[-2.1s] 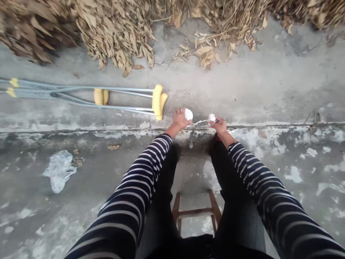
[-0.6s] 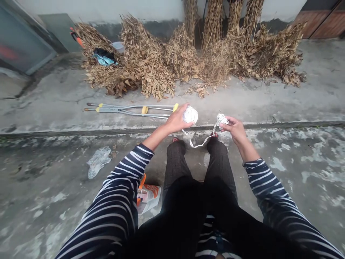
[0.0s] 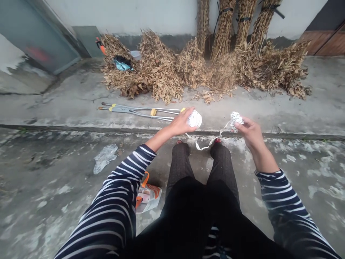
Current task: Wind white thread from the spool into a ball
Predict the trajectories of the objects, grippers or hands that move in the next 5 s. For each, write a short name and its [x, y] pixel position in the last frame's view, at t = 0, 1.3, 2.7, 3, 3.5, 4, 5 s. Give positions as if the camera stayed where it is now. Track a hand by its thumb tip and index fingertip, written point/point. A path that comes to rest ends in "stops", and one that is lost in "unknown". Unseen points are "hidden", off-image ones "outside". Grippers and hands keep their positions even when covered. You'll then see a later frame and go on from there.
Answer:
large round white thread ball: [195, 119] [206, 124] [201, 135] [200, 126] [202, 119] [198, 118] [198, 124]
small loosely wound white thread bundle: [236, 119] [226, 136] [227, 126] [218, 134] [217, 137] [219, 133] [223, 135]
left hand: [195, 128]/[194, 108] [203, 135]/[210, 108] [202, 142]/[203, 122] [201, 135]/[202, 112] [203, 126]/[202, 105] [201, 125]/[198, 106] [199, 128]/[196, 121]
right hand: [232, 124]/[233, 118] [225, 138]/[224, 131] [225, 130]/[225, 123] [215, 139]/[216, 131] [215, 142]/[215, 134] [217, 137]/[219, 131] [221, 137]/[222, 135]

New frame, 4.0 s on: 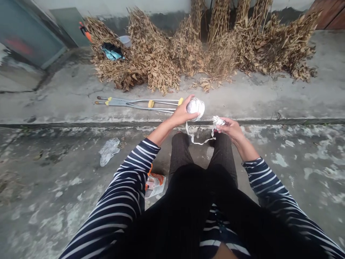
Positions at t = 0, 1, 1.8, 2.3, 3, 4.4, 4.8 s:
large round white thread ball: [196, 109] [198, 115] [195, 118] stops
small loosely wound white thread bundle: [218, 122] [222, 125] [219, 105] [203, 116] [207, 108] [199, 108] [199, 102]
left hand: [199, 115]/[195, 95] [199, 119]/[196, 112] [215, 117]/[215, 123] [202, 109]/[200, 114] [200, 110]/[196, 114] unknown
right hand: [216, 127]/[217, 120] [220, 127]/[221, 125] [215, 108]/[218, 106] [202, 121]/[204, 116] [204, 112]/[207, 107] [199, 112]/[200, 107] [200, 106]/[198, 96]

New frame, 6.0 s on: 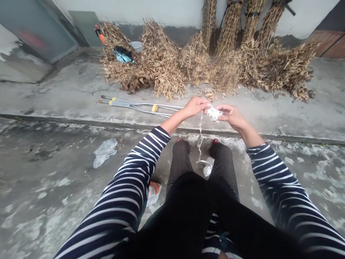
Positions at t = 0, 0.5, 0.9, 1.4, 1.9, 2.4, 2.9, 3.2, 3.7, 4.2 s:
small loosely wound white thread bundle: [214, 114] [219, 109] [218, 117] [220, 113] [222, 108] [216, 122] [227, 110] [219, 125] [225, 118] [223, 115]
left hand: [211, 105]/[206, 112] [213, 125]/[211, 129] [210, 115]/[209, 120] [214, 114]/[212, 122] [216, 127]/[214, 132] [217, 108]/[209, 116] [220, 128]/[214, 136] [219, 121]/[212, 126] [221, 120]/[214, 128] [215, 129]/[212, 135]
right hand: [214, 120]/[215, 112] [217, 114]/[219, 109] [221, 122]/[216, 116] [217, 120]/[222, 110] [224, 114]/[220, 108] [217, 127]/[216, 119] [223, 115]/[225, 108] [222, 127]/[216, 122] [223, 123]/[226, 115] [223, 119]/[224, 112]

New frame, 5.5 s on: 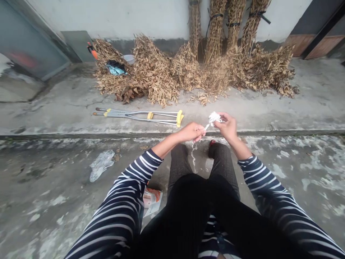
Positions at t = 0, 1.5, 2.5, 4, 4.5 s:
small loosely wound white thread bundle: [215, 118] [220, 101] [210, 120] [205, 131] [211, 123]
left hand: [207, 133]/[202, 138] [207, 126]/[205, 132] [204, 102]/[202, 109] [205, 114]/[202, 118] [209, 140]/[205, 144]
right hand: [213, 122]/[214, 116] [219, 104]/[226, 102] [208, 124]/[218, 119] [205, 135]/[209, 126] [211, 126]/[215, 121]

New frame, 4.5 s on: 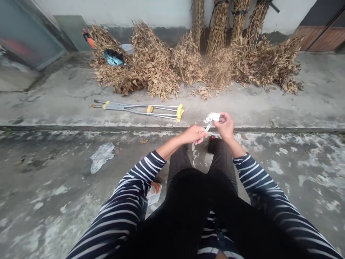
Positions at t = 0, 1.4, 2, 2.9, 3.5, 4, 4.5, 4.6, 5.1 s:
small loosely wound white thread bundle: [213, 118] [209, 128] [210, 123] [222, 81] [213, 116] [212, 121] [224, 100] [220, 108] [218, 115]
left hand: [209, 135]/[205, 139] [208, 118]/[204, 124] [209, 124]/[205, 132] [220, 111]/[219, 116] [213, 101]/[209, 109] [207, 108]/[202, 115] [217, 130]/[213, 134] [216, 128]/[212, 133] [205, 122]/[201, 127]
right hand: [213, 121]/[217, 116] [209, 132]/[214, 125] [209, 127]/[210, 118] [218, 88]/[223, 78] [211, 122]/[210, 114] [211, 128]/[215, 117] [219, 108]/[222, 100] [217, 113]/[220, 106] [220, 118]/[219, 110]

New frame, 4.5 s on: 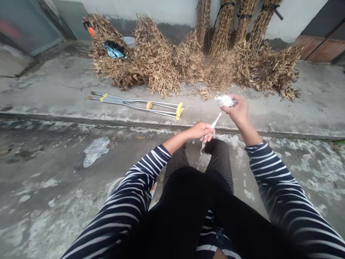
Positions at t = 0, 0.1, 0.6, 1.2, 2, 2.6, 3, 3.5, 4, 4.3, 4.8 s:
small loosely wound white thread bundle: [225, 101] [221, 109] [218, 115] [222, 88] [215, 105] [225, 100] [214, 121] [221, 108] [216, 113] [219, 103] [211, 118]
left hand: [217, 130]/[213, 134] [216, 128]/[212, 133] [206, 122]/[201, 127] [230, 105]/[229, 101] [216, 90]/[212, 96] [214, 119]/[211, 124] [216, 113]/[210, 117] [220, 115]/[213, 118] [210, 114]/[211, 119] [212, 122]/[211, 126] [210, 110]/[206, 114]
right hand: [220, 109]/[224, 101] [218, 114]/[220, 107] [220, 118]/[220, 111] [220, 94]/[224, 83] [213, 113]/[215, 101] [221, 108]/[226, 102] [215, 128]/[214, 120] [220, 113]/[223, 106] [215, 119]/[217, 107] [214, 110]/[220, 102] [213, 125]/[210, 114]

